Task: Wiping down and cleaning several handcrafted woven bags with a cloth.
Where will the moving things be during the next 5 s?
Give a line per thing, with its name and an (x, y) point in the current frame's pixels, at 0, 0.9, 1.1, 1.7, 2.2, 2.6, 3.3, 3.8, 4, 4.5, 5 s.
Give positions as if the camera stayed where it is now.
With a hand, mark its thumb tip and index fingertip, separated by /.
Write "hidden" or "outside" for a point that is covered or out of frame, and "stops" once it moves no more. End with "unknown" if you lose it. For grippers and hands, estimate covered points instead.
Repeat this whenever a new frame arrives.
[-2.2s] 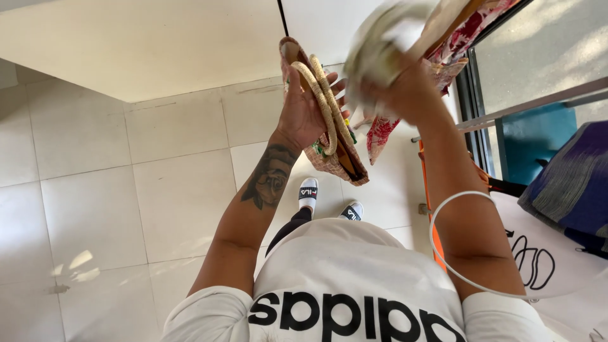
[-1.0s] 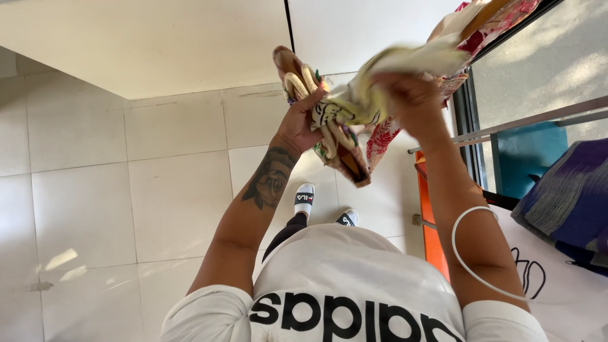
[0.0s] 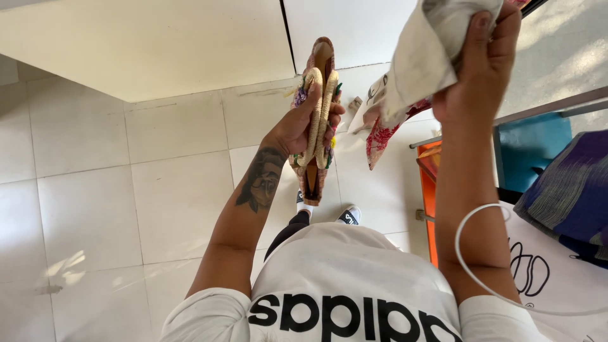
woven handbag with rope handles and flowers: (317, 122) (313, 151) (317, 136) (327, 131) (332, 129) (334, 114) (328, 109) (336, 109) (344, 109) (334, 106) (334, 86)
white patterned cleaning cloth: (437, 46) (333, 107) (337, 111) (377, 104) (372, 95) (434, 42) (433, 43) (401, 84) (459, 45) (381, 110) (386, 151)
left hand: (314, 83)/(339, 107) (329, 99)/(341, 112) (338, 100)/(344, 100) (334, 128)/(332, 115) (335, 122)/(335, 110) (322, 77)/(333, 103) (320, 79)/(323, 98) (331, 101)/(320, 97) (310, 108)/(305, 99) (288, 104)/(293, 91) (258, 79)/(272, 63)
right hand: (470, 29)/(475, 4) (344, 78)/(339, 90) (352, 95)/(344, 104) (382, 107)/(388, 91) (381, 96)/(377, 85) (425, 55)/(443, 39) (428, 64)/(443, 37) (407, 94)/(420, 71) (457, 59)/(473, 47) (386, 115)/(389, 107) (392, 149)/(392, 147)

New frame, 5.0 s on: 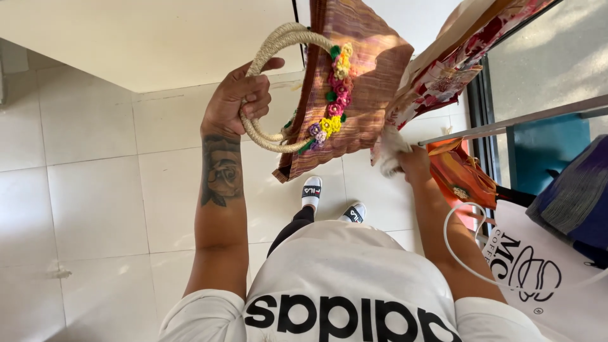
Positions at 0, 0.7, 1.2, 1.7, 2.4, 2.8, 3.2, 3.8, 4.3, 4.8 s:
woven handbag with rope handles and flowers: (342, 87) (347, 90) (334, 77) (298, 110) (336, 105) (357, 121) (346, 122) (352, 118) (344, 100) (353, 98)
white patterned cleaning cloth: (392, 152) (367, 127) (343, 143) (383, 122) (366, 99) (400, 112) (419, 75) (473, 69) (408, 145) (365, 126)
left hand: (265, 79)/(279, 63) (289, 59)/(302, 48) (275, 27)/(291, 29) (288, 44)/(292, 32) (340, 72)/(344, 75) (340, 97)/(324, 63) (334, 67)/(329, 76) (312, 59)/(313, 66) (283, 37)/(287, 47) (288, 40)/(293, 49)
right hand: (399, 150)/(399, 147) (372, 127)/(373, 116) (358, 147)/(350, 133) (389, 116)/(384, 108) (365, 99)/(374, 74) (400, 112)/(400, 72) (411, 94)/(428, 72) (463, 74)/(480, 54) (414, 151)/(415, 135) (380, 125)/(377, 108)

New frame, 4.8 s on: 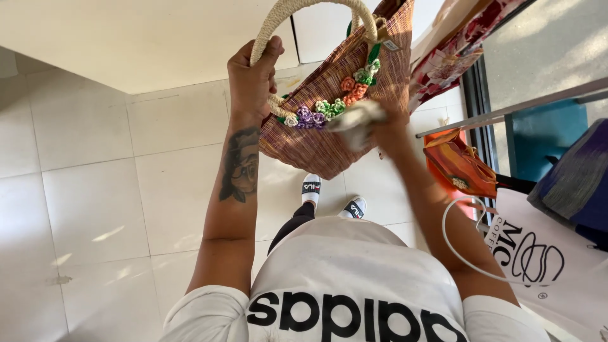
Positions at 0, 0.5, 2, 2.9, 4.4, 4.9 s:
woven handbag with rope handles and flowers: (342, 95) (346, 97) (316, 121) (336, 104) (334, 80) (332, 68)
white patterned cleaning cloth: (357, 123) (312, 117) (362, 101) (445, 73) (415, 100) (383, 102)
left hand: (274, 41)/(280, 49) (299, 46)/(302, 59) (319, 101)/(321, 72) (293, 96)/(295, 78) (244, 67)/(240, 64) (229, 60)/(229, 59)
right hand: (371, 121)/(368, 104) (325, 131)/(310, 114) (354, 115)/(354, 84) (443, 82)/(445, 61) (412, 101)/(427, 86) (380, 112)/(391, 90)

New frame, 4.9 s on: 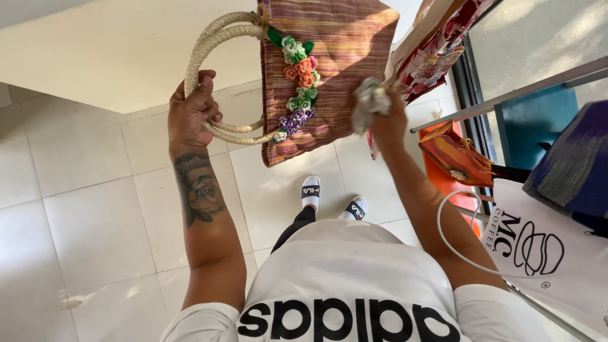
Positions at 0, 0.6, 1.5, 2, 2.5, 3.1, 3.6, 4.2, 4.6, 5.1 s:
woven handbag with rope handles and flowers: (313, 76) (300, 70) (294, 113) (288, 112) (307, 112) (311, 110) (320, 112) (306, 95) (287, 90) (298, 95)
white patterned cleaning cloth: (370, 104) (363, 115) (282, 66) (320, 125) (306, 129) (396, 59) (381, 95) (338, 100) (341, 138) (355, 139)
left hand: (209, 77)/(210, 75) (200, 78)/(202, 76) (239, 63)/(289, 80) (289, 82)/(296, 90) (305, 87)/(307, 90) (306, 104)/(302, 80) (292, 105)/(296, 85) (257, 54)/(268, 50) (225, 42)/(240, 37) (217, 46)/(241, 37)
right hand: (368, 113)/(377, 91) (364, 126)/(363, 107) (299, 91)/(283, 58) (335, 132)/(322, 120) (312, 128)/(304, 114) (393, 68)/(397, 48) (381, 111)/(384, 88) (340, 119)/(339, 100) (347, 140)/(334, 136) (361, 141)/(352, 131)

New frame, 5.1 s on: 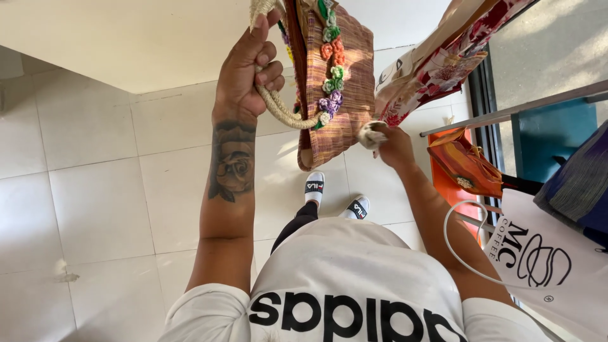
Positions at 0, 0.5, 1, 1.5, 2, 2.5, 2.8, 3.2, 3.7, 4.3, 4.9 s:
woven handbag with rope handles and flowers: (328, 81) (334, 83) (331, 96) (309, 128) (331, 123) (327, 96) (328, 123) (352, 98) (343, 99) (334, 102) (340, 83)
white patterned cleaning cloth: (372, 135) (403, 52) (383, 83) (335, 112) (327, 114) (382, 70) (353, 84) (329, 124) (385, 89) (396, 54) (355, 117)
left hand: (253, 20)/(276, 14) (273, 52)/(293, 39) (312, 92)/(318, 79) (310, 116)/(331, 92) (308, 79)/(326, 88) (340, 112)/(336, 105) (329, 116)/(321, 90) (302, 82)/(298, 57) (280, 83)/(279, 54) (267, 94)/(269, 59) (261, 81)/(260, 48)
right hand: (378, 137)/(370, 127) (404, 66)/(406, 49) (382, 84)/(391, 61) (342, 132)/(335, 91) (322, 132)/(335, 102) (376, 86)/(397, 46) (359, 98)/(366, 61) (352, 133)/(346, 116) (391, 104)/(391, 87) (410, 81)/(405, 42) (349, 132)/(362, 109)

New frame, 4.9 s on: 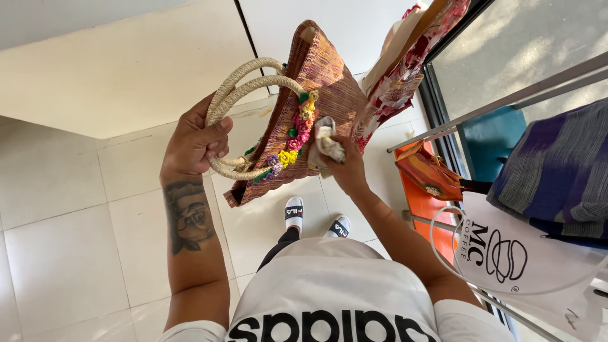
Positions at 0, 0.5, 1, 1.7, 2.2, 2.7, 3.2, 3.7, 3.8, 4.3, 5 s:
woven handbag with rope handles and flowers: (304, 116) (299, 111) (287, 101) (287, 132) (299, 148) (293, 161) (298, 165) (301, 155) (302, 153) (301, 154) (307, 127)
white patterned cleaning cloth: (326, 144) (313, 163) (324, 167) (322, 119) (329, 105) (307, 129) (338, 122) (405, 82) (396, 90) (375, 111) (380, 121)
left hand: (231, 120)/(229, 91) (206, 105)/(207, 86) (194, 93)/(196, 86) (246, 102)/(256, 110) (289, 126)/(297, 121) (289, 138)/(295, 135) (281, 136)/(287, 128) (275, 140)/(283, 134) (271, 137)/(280, 131) (254, 135)/(264, 125) (226, 122)/(237, 111)
right hand: (322, 158)/(332, 136) (306, 166)/(316, 149) (322, 164)/(329, 150) (329, 129)/(328, 101) (337, 128)/(328, 93) (325, 142)/(300, 111) (359, 127)/(336, 97) (402, 91)/(407, 70) (393, 105)/(396, 80) (377, 120)/(386, 92) (373, 128)/(379, 110)

